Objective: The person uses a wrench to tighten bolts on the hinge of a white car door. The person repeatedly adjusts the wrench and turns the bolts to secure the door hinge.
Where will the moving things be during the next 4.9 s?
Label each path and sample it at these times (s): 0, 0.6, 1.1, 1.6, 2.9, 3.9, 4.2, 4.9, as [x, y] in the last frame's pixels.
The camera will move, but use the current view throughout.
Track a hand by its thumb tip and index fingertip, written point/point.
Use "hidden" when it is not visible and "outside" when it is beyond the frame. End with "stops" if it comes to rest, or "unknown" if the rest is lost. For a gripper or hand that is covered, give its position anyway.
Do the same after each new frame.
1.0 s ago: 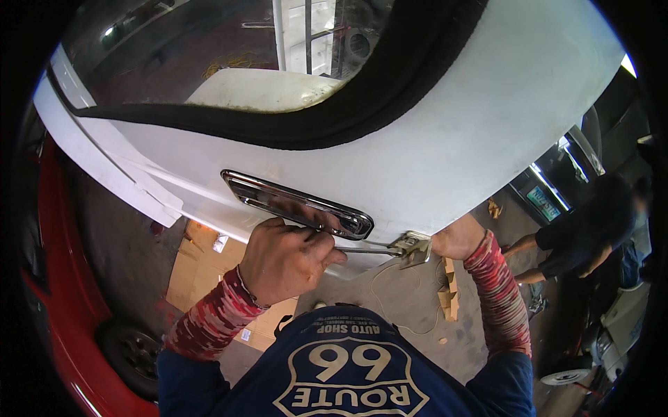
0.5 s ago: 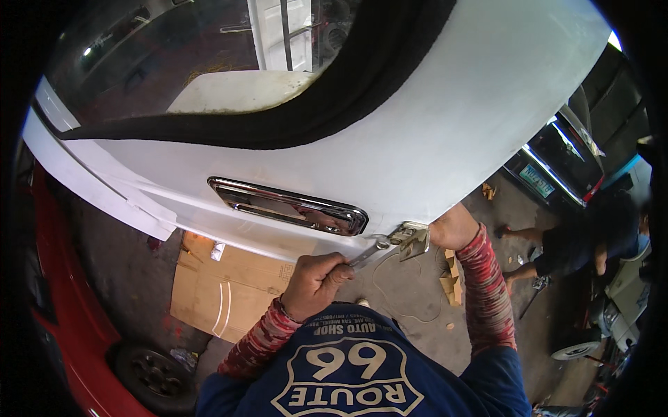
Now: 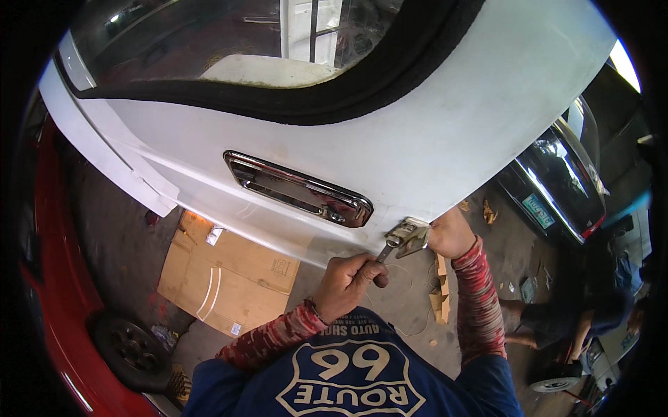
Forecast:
silver combination wrench: [381, 257] [378, 255] [361, 256] [358, 270] [389, 264] [357, 264] [359, 266] [338, 260]
left hand: [379, 264]/[382, 274] [384, 260]/[380, 267] [357, 263]/[350, 258] [350, 275]/[342, 270] [394, 272]/[392, 291] [345, 266]/[336, 262] [357, 268]/[334, 266] [371, 260]/[369, 261]
right hand: [407, 239]/[403, 193] [398, 240]/[398, 187] [401, 254]/[401, 189] [401, 256]/[403, 199] [403, 247]/[400, 197] [402, 252]/[397, 204] [420, 208]/[406, 197] [469, 167]/[463, 174]

